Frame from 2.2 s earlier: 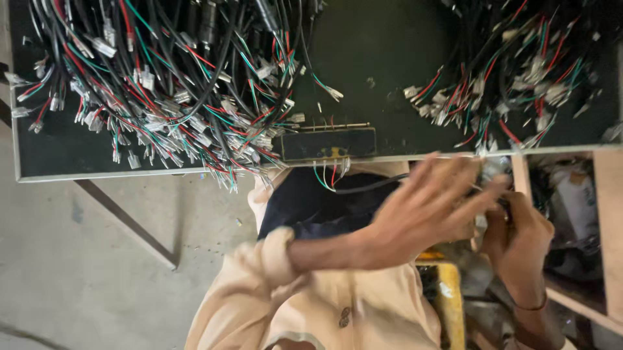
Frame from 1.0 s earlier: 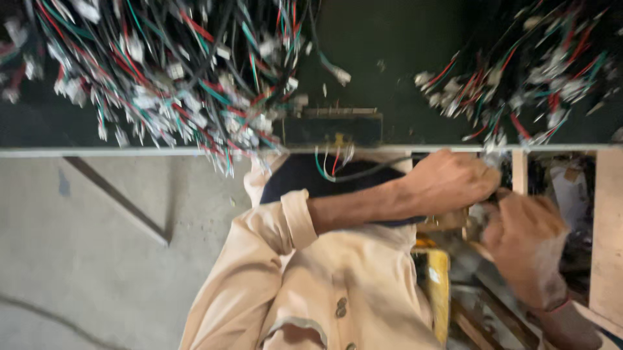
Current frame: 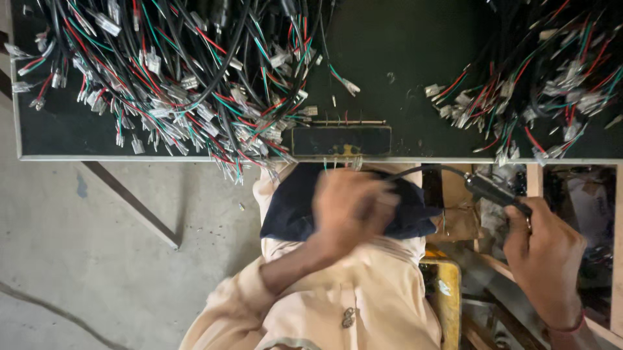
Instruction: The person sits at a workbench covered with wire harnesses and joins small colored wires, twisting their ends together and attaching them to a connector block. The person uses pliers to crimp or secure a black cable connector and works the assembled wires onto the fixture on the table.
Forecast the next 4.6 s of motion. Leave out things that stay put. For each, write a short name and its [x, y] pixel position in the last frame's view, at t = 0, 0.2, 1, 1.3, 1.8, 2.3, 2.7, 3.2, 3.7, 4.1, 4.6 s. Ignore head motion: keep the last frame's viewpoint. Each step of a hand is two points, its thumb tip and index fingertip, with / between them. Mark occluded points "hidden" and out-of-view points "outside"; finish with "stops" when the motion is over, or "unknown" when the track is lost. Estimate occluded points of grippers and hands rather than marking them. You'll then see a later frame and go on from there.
black ignition switch with key and wire harness: [487, 189] [482, 186] [464, 193] [468, 194] [482, 205] [471, 199] [471, 193] [469, 195] [468, 194] [471, 194] [477, 197]
left hand: [392, 198]/[383, 185] [323, 180]/[315, 181] [335, 166]/[344, 171] [334, 165]/[343, 176] [470, 204]/[490, 179] [430, 218]/[446, 190] [331, 172]/[331, 172] [334, 168]/[336, 170] stops
right hand: [514, 207]/[519, 211] [511, 207]/[516, 209] [503, 218]/[503, 204] [504, 218]/[509, 208] [497, 221]/[506, 213] [515, 222]/[509, 204] [521, 220]/[519, 210] [523, 217]/[511, 201] [525, 217]/[512, 199] [524, 217]/[518, 205] [541, 231]/[532, 219]

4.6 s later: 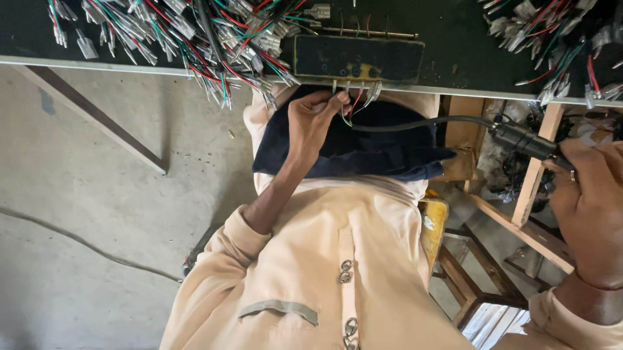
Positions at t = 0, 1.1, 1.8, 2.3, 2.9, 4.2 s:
left hand: [344, 93]/[347, 98] [335, 90]/[346, 95] [340, 92]/[349, 108] [338, 90]/[349, 104] [338, 91]/[348, 106] [332, 83]/[357, 98]
right hand: [573, 182]/[569, 168] [568, 171]/[568, 162] [566, 171]/[567, 162] [567, 168]/[568, 159] [559, 167]/[561, 162] [559, 168]/[562, 165]

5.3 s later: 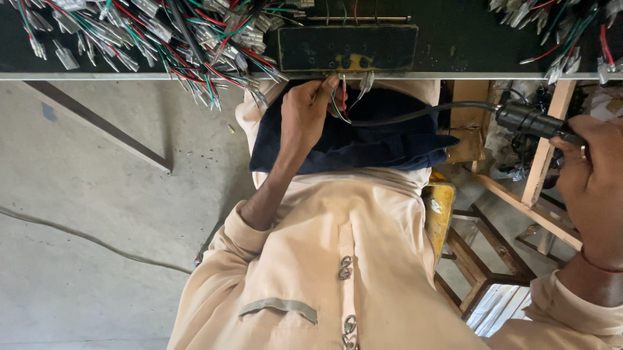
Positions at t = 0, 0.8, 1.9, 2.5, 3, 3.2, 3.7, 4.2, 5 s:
black ignition switch with key and wire harness: [520, 119] [506, 110] [492, 139] [422, 206] [385, 202] [351, 133] [374, 123] [422, 134] [349, 182]
left hand: [335, 77]/[340, 92] [322, 62]/[341, 77] [336, 111]/[329, 94] [437, 220]/[420, 198] [404, 240]/[415, 199] [357, 164]/[369, 141] [358, 138]/[376, 104] [448, 142]/[433, 130] [368, 199]/[357, 182]
right hand: [569, 149]/[574, 147] [547, 124]/[561, 121] [537, 152]/[545, 154] [453, 219]/[457, 194] [444, 200]/[419, 162] [422, 178]/[380, 125] [405, 146]/[397, 129] [465, 120]/[440, 111] [384, 176]/[381, 168]

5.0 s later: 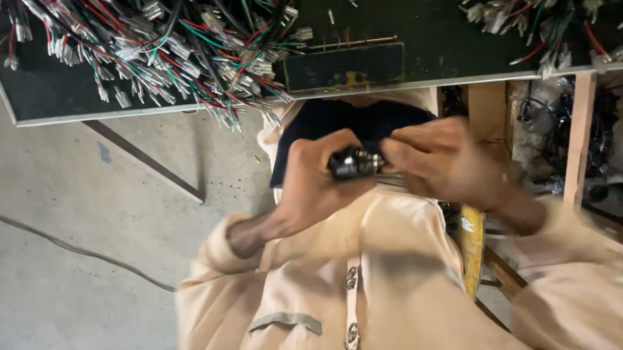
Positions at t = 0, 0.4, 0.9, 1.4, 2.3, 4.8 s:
black ignition switch with key and wire harness: [352, 163] [346, 172] [347, 157] [340, 155] [353, 159] hidden
left hand: [372, 178]/[360, 162] [372, 173]/[351, 159] [349, 158]/[338, 134] [352, 169]/[336, 139] [357, 170]/[350, 139] [321, 145]/[328, 134]
right hand: [386, 155]/[381, 147] [366, 162]/[371, 151] [340, 137]/[355, 129] [347, 153]/[351, 124] [374, 153]/[380, 117] unknown

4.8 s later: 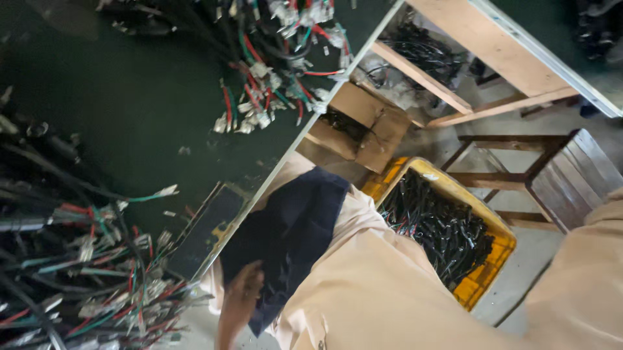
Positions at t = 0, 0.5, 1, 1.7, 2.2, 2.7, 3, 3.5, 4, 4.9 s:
left hand: [264, 270]/[263, 255] [269, 291]/[259, 258] [270, 294]/[261, 262] [224, 259]/[192, 243] [265, 287]/[225, 255] [282, 265]/[237, 236] [305, 281]/[258, 246] [229, 287]/[193, 272] [299, 284]/[251, 270] [249, 291]/[232, 272]

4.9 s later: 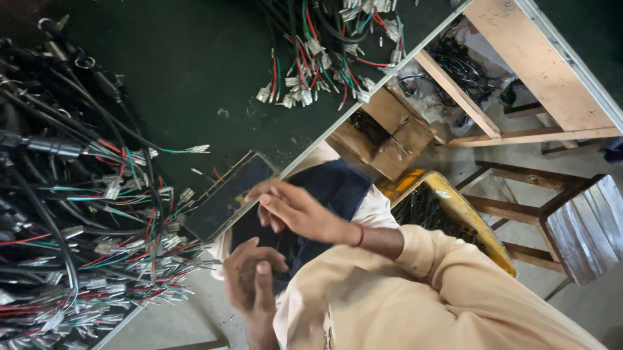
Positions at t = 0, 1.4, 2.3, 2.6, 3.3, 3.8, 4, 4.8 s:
black ignition switch with key and wire harness: hidden hidden [284, 241] [295, 235] [296, 236] [276, 239] [277, 238] [272, 229]
left hand: [264, 260]/[249, 239] [225, 213]/[217, 208] [284, 238]/[286, 223] [304, 229]/[303, 221] [293, 234]/[298, 236] [276, 239]/[276, 238] [277, 244]/[277, 244] [273, 235]/[270, 227]

